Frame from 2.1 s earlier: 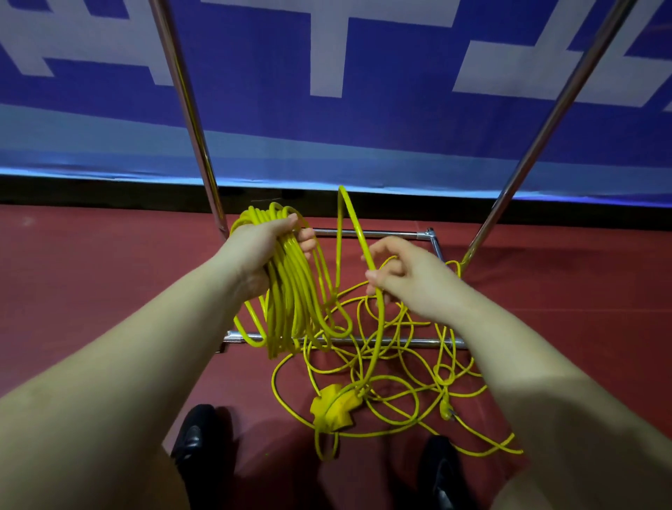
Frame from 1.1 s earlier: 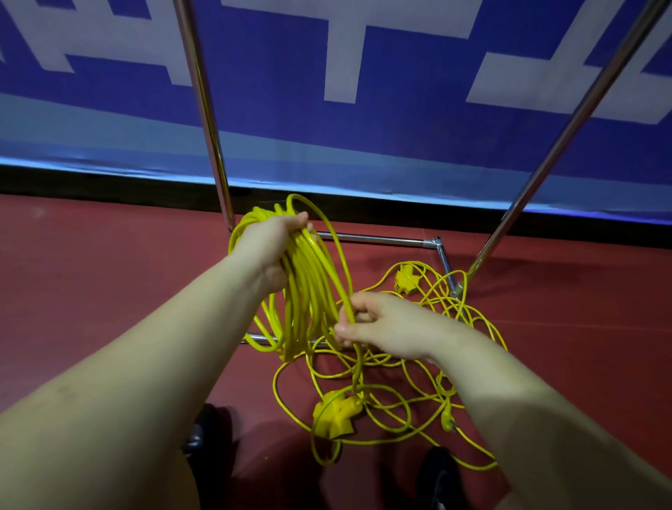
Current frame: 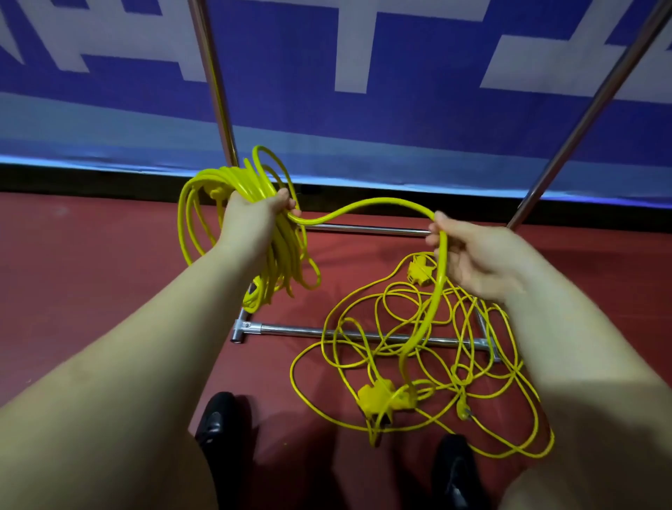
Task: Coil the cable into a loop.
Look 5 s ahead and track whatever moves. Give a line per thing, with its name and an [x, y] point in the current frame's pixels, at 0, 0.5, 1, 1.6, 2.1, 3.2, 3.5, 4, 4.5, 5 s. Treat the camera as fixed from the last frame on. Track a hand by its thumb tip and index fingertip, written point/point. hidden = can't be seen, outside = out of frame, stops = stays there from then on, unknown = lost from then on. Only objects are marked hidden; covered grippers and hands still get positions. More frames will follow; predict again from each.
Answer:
yellow extension cord: [275, 240] [300, 213] [357, 274] [335, 272] [317, 205] [339, 244] [324, 246] [303, 240] [343, 255] [317, 235]
left hand: [286, 194]/[284, 198] [332, 221]/[324, 207] [393, 262]/[385, 248] [364, 233]/[360, 234] [342, 173]/[337, 174] [360, 174]/[360, 187] [337, 174]/[338, 183] [327, 176]/[326, 196] [380, 200]/[375, 219] [319, 173]/[321, 183]
right hand: [430, 219]/[428, 232] [415, 212]/[422, 224] [434, 212]/[433, 222] [367, 278]/[384, 296] [400, 196]/[401, 191] [357, 236]/[364, 243] [340, 283]/[347, 293] [417, 213]/[412, 195] [368, 226]/[369, 222] [360, 304]/[368, 307]

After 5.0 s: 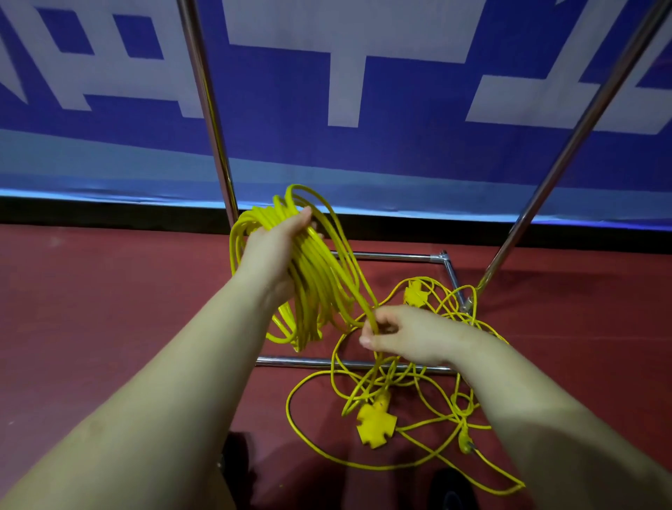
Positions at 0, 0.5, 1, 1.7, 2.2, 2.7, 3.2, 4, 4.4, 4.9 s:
yellow extension cord: [312, 271] [272, 261] [327, 255] [349, 293] [334, 299] [304, 292] [344, 294] [337, 308] [305, 296] [315, 298]
left hand: [312, 212]/[315, 221] [297, 212]/[279, 224] [360, 270]/[342, 242] [383, 265]/[370, 268] [353, 248]/[350, 261] [329, 235]/[324, 257] [384, 272]/[362, 263] [364, 265]/[355, 274] [316, 241]/[314, 249] [331, 238]/[332, 248]
right hand: [356, 339]/[364, 342] [411, 282]/[414, 288] [420, 238]/[416, 247] [390, 260]/[396, 285] [377, 338]/[376, 335] [393, 299]/[401, 301] [396, 242]/[402, 263] [352, 301]/[373, 309] [405, 377]/[420, 376] [348, 318]/[358, 319]

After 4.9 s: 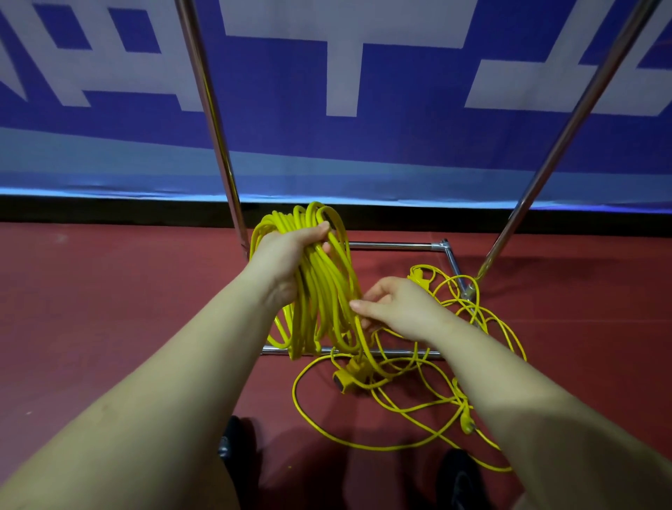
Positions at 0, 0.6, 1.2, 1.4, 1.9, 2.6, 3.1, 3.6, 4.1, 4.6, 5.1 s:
yellow extension cord: [317, 284] [306, 281] [301, 271] [321, 277] [288, 264] [266, 254] [313, 275] [343, 279] [328, 277] [314, 275] [300, 265]
left hand: [331, 225]/[333, 235] [316, 220]/[318, 229] [299, 207]/[305, 215] [322, 214]/[329, 225] [298, 201]/[300, 213] [286, 210]/[284, 220] [349, 249]/[338, 248] [386, 266]/[383, 254] [345, 226]/[334, 233] [314, 218]/[318, 225] [303, 205]/[307, 214]
right hand: [351, 303]/[360, 304] [355, 310]/[359, 318] [427, 335]/[428, 329] [366, 308]/[358, 292] [392, 243]/[385, 236] [438, 222]/[421, 221] [379, 235]/[373, 229] [362, 231]/[362, 230] [356, 319]/[355, 314] [371, 343]/[379, 341] [396, 315]/[412, 326]

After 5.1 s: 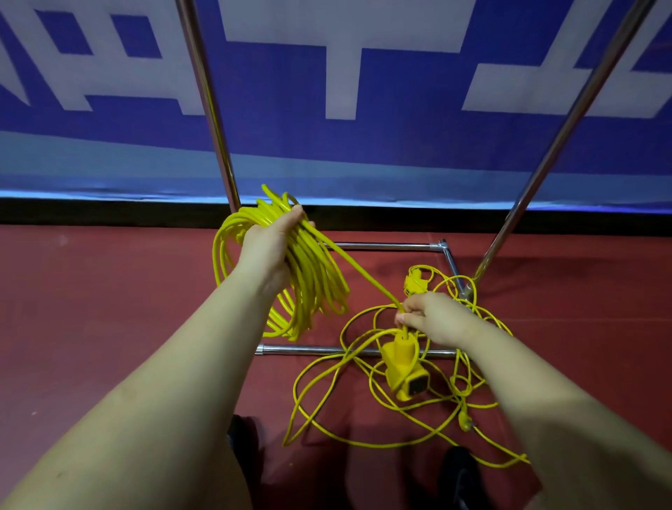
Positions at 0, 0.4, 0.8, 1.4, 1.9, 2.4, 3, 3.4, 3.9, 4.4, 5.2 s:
yellow extension cord: [300, 268] [290, 259] [269, 248] [288, 268] [280, 268] [291, 242] [350, 289] [339, 289] [327, 293] [307, 285] [327, 287]
left hand: [304, 210]/[308, 218] [290, 209]/[288, 210] [297, 215]/[281, 214] [317, 232]/[299, 237] [313, 225]/[285, 232] [336, 249]/[313, 225] [383, 281]/[379, 261] [367, 259]/[358, 254] [338, 246]/[341, 248] [308, 230]/[311, 231] [326, 226]/[331, 229]
right hand: [394, 316]/[410, 326] [408, 290]/[429, 303] [409, 274]/[418, 295] [399, 260]/[407, 276] [415, 252]/[424, 277] [422, 266]/[435, 285] [388, 263]/[387, 272] [381, 270]/[368, 251] [368, 287]/[372, 278] [414, 337]/[424, 331] [383, 272]/[387, 263]

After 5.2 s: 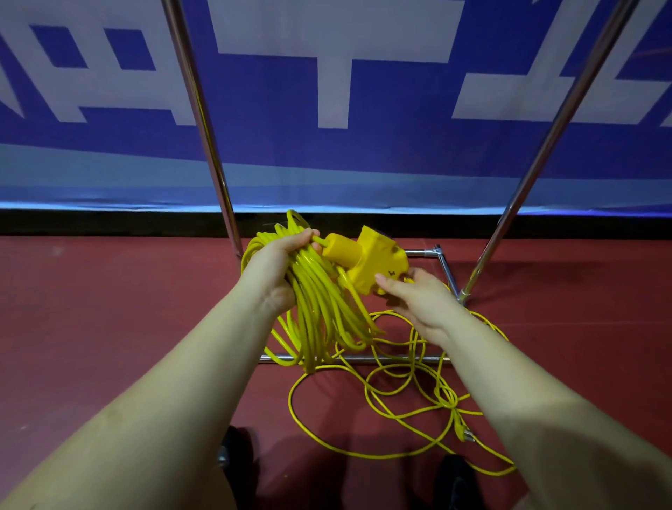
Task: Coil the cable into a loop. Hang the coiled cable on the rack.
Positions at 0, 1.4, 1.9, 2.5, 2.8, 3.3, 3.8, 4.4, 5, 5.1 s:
yellow extension cord: [317, 294] [309, 290] [322, 320] [349, 376] [354, 380] [356, 333] [372, 294] [371, 280] outside outside
left hand: [315, 234]/[320, 237] [308, 237]/[308, 243] [347, 291]/[340, 294] [349, 361]/[351, 359] [341, 359]/[350, 353] [352, 288]/[344, 243] [359, 290]/[312, 181] [313, 270]/[315, 212] outside unknown
right hand: [373, 279]/[378, 270] [387, 296]/[400, 312] [351, 294]/[362, 213] [351, 364]/[358, 329] [355, 358]/[347, 332] [389, 296]/[378, 278] [428, 258]/[396, 238] [490, 178]/[410, 165] unknown

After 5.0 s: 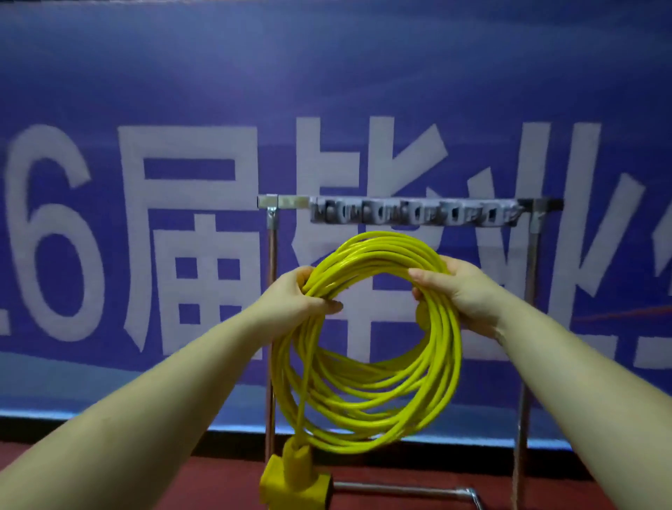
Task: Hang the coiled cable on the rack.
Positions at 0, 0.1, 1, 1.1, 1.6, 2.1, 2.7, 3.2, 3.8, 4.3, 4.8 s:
yellow extension cord: [368, 343] [365, 308] [332, 224] [332, 233] [328, 242] [328, 245] [327, 245] [327, 239] [329, 243] [327, 241] [327, 237]
left hand: [342, 308]/[333, 289] [340, 273]/[329, 257] [316, 189]/[311, 176] [312, 201]/[312, 185] [312, 217]/[318, 196] [319, 217]/[319, 189] [318, 194]/[316, 173] [302, 187]/[305, 182] [300, 188]/[305, 188] [308, 191]/[309, 188] [341, 224]/[342, 203]
right hand: [406, 274]/[407, 272] [401, 235]/[403, 239] [355, 174]/[362, 158] [354, 185]/[359, 151] [357, 199]/[357, 169] [349, 191]/[347, 174] [362, 204]/[356, 178] [359, 170]/[366, 169] [359, 172]/[363, 192] [351, 192]/[360, 180] [367, 233]/[369, 207]

